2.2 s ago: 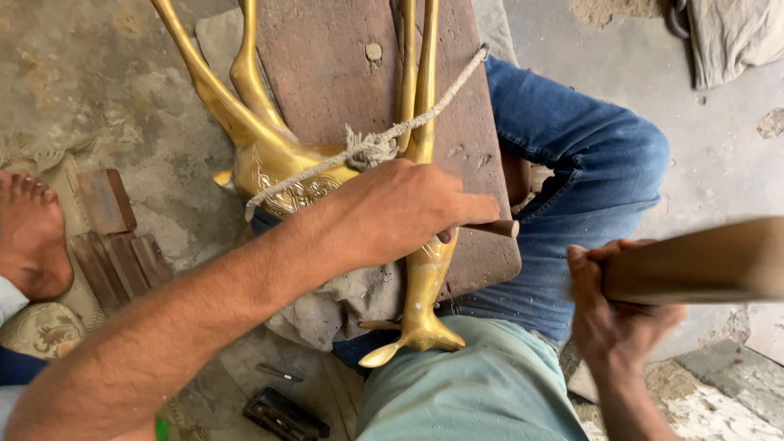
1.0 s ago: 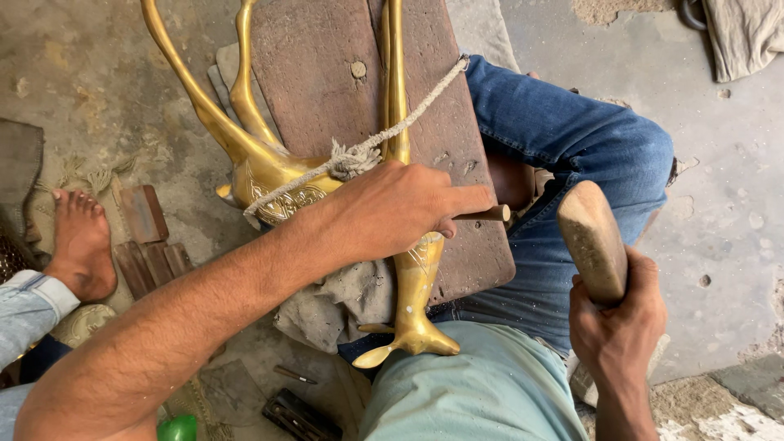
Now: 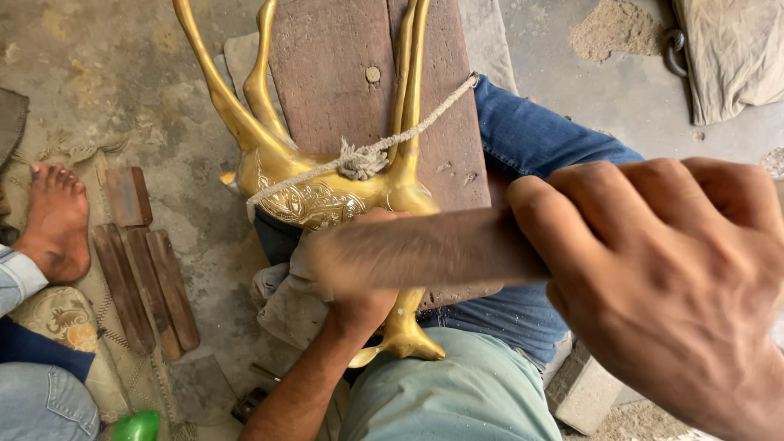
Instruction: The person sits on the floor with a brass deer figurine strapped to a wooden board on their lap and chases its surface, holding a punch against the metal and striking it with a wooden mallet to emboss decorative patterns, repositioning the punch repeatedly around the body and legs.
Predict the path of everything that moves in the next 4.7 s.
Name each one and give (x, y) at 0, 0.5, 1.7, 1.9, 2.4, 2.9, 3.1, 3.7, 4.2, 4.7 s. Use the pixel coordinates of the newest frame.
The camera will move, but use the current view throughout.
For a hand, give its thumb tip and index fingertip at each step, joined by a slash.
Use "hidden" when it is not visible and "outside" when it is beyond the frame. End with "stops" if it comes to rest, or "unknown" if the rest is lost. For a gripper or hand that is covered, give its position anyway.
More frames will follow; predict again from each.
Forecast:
wooden mallet stick: (539, 241) (584, 196) (621, 272) (632, 242) (512, 124) (488, 102) (457, 122) (410, 145) (571, 215) (544, 153)
small metal punch: (445, 218) (415, 221) (352, 157) (367, 171) (371, 182) (366, 183) (378, 187) (414, 199) (444, 209) (332, 203)
left hand: (406, 235)/(396, 220) (428, 227)/(425, 199) (377, 179)/(362, 159) (386, 192)/(368, 156) (391, 185)/(379, 150) (383, 194)/(365, 151) (370, 200)/(352, 184) (367, 207)/(358, 203) (406, 189)/(440, 179) (352, 204)/(342, 196)
right hand: (550, 228)/(534, 185) (594, 217)/(609, 167) (571, 275)/(606, 252) (578, 262)/(618, 236) (563, 138)/(570, 58) (518, 117)/(495, 57) (505, 113)/(460, 58) (461, 137)/(391, 80) (574, 206)/(598, 179) (586, 162)/(561, 114)

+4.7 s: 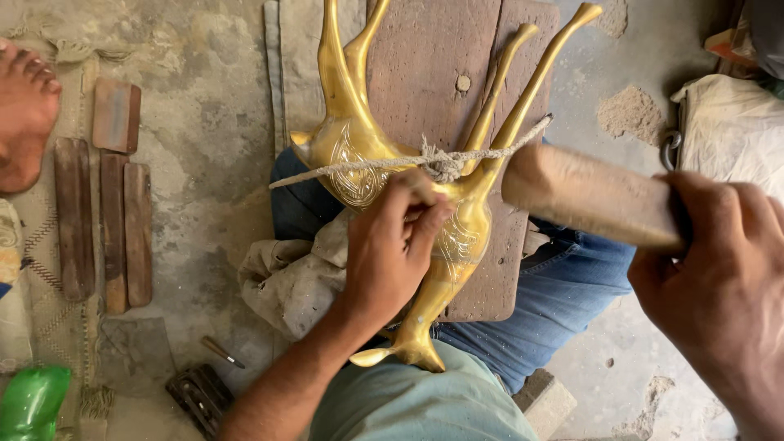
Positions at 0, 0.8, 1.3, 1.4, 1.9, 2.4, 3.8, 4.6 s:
wooden mallet stick: (637, 211) (620, 155) (594, 290) (613, 282) (583, 168) (599, 170) (612, 333) (752, 313)
small metal punch: (426, 200) (451, 203) (515, 254) (496, 209) (442, 201) (430, 210) (516, 270) (459, 241)
left hand: (449, 206)/(439, 195) (467, 214)/(462, 194) (484, 232)/(502, 230) (488, 209)/(500, 203) (460, 207)/(446, 200) (455, 216)/(441, 206) (497, 258)/(513, 250) (475, 257)/(470, 237)
right hand: (670, 229)/(675, 183) (663, 166)/(649, 118) (595, 295)/(618, 281) (589, 283)/(619, 274) (632, 183)/(643, 123) (646, 188)/(640, 134) (570, 314)/(599, 308) (651, 300)/(694, 262)

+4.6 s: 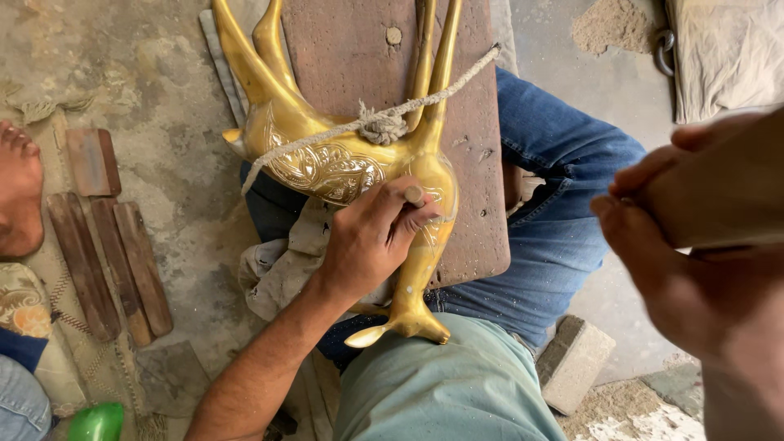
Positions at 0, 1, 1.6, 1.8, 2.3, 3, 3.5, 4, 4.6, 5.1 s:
wooden mallet stick: (723, 196) (602, 265) (571, 209) (539, 231) (579, 139) (579, 173) (544, 172) (455, 273) (648, 230) (584, 264)
small metal punch: (413, 200) (438, 189) (422, 190) (417, 190) (406, 190) (413, 206) (397, 216) (385, 224) (413, 227) (397, 241)
left hand: (435, 213)/(422, 192) (449, 205)/(445, 174) (426, 218)/(426, 189) (418, 227)/(408, 200) (426, 208)/(415, 192) (429, 208)/(420, 191) (414, 216)/(407, 204) (418, 230)/(410, 209) (424, 250)/(421, 223) (426, 240)/(415, 229)
right hand: (614, 212)/(648, 157) (567, 273)/(600, 257) (611, 196)/(615, 163) (589, 235)/(558, 192) (578, 193)/(600, 136) (625, 187)/(615, 137) (583, 196)/(597, 122) (531, 222)/(527, 183) (553, 217)/(564, 205) (580, 236)/(577, 210)

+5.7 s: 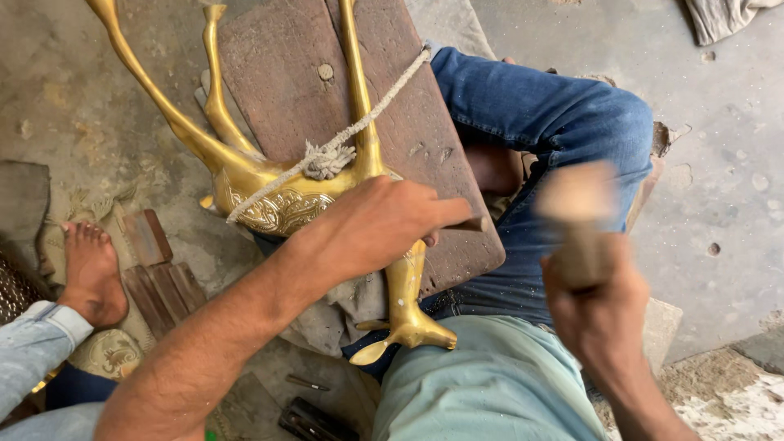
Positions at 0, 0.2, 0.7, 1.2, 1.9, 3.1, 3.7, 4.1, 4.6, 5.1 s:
wooden mallet stick: (581, 245) (607, 255) (578, 209) (460, 258) (588, 244) (429, 276) (498, 201) (516, 211) (573, 236) (591, 248)
small metal punch: (464, 224) (472, 220) (349, 228) (398, 229) (461, 231) (374, 242) (395, 241) (411, 240) (432, 239) (385, 238)
left hand: (438, 227)/(449, 217) (449, 220)/(470, 208) (387, 230)/(365, 212) (389, 247)/(367, 229) (434, 227)/(453, 218) (395, 249)/(378, 233) (391, 240)/(379, 217) (393, 243)/(386, 224) (414, 238)/(433, 226) (404, 238)/(402, 229)
right hand: (550, 259)/(578, 240) (544, 270)/(570, 249) (574, 222)/(598, 186) (491, 234)/(482, 179) (539, 247)/(564, 233) (453, 231)/(424, 202) (536, 205)/(519, 154) (548, 198)/(542, 175) (587, 233)/(591, 215) (565, 252)/(603, 229)

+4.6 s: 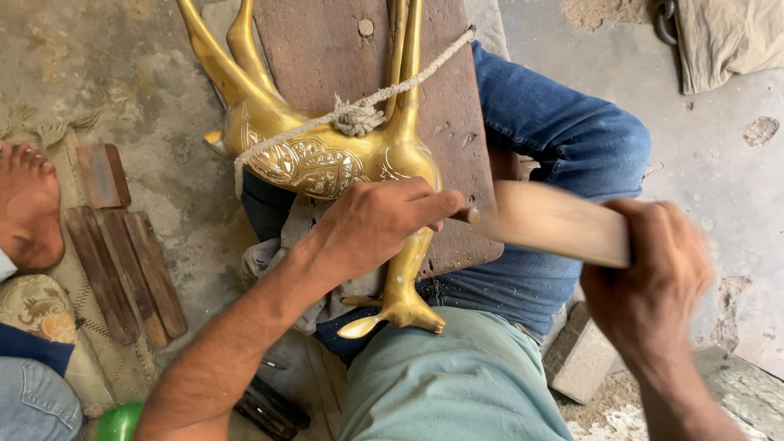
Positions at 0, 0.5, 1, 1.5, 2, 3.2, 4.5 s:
wooden mallet stick: (588, 233) (599, 248) (564, 186) (545, 192) (520, 216) (620, 230) (576, 211)
small metal punch: (458, 214) (419, 203) (401, 228) (382, 239) hidden (492, 209) (479, 194)
left hand: (439, 211)/(463, 201) (437, 206)/(440, 195) (415, 229)/(415, 215) (398, 221)/(395, 208) (403, 224)/(391, 211) (463, 208)/(495, 199) (454, 201)/(471, 193)
right hand: (601, 231)/(612, 214) (573, 248)/(613, 231) (556, 205)/(598, 125) (564, 193)/(552, 147) (524, 196)/(519, 155) (573, 257)/(595, 234) (588, 230)/(587, 199)

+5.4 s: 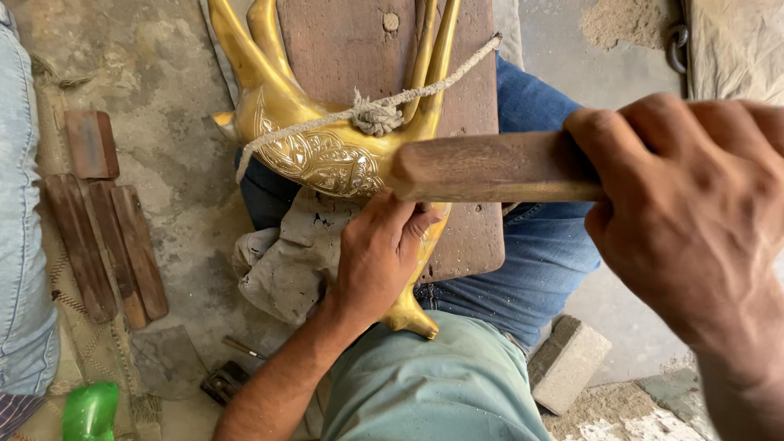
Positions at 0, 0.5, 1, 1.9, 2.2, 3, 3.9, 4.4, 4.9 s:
wooden mallet stick: (564, 167) (573, 150) (582, 204) (591, 264) (590, 274) (593, 266) (632, 180) (637, 175) (647, 197)
small metal punch: (419, 206) (414, 208) (417, 213) (274, 303) (262, 329) (300, 291) (406, 209) (446, 190) (443, 155)
left hand: (435, 212)/(426, 192) (435, 220)/(419, 202) (429, 224)/(416, 213) (297, 305)/(279, 288) (282, 330)/(265, 311) (317, 294)/(303, 271) (435, 200)/(411, 188) (455, 195)/(461, 160) (471, 173)/(468, 142)
right hand: (603, 171)/(598, 133) (614, 165)/(612, 110) (630, 221)/(616, 180) (559, 256)/(570, 255) (558, 261)/(572, 257) (559, 259)/(573, 256) (631, 203)/(663, 141) (671, 194)/(672, 128) (657, 208)/(671, 159)

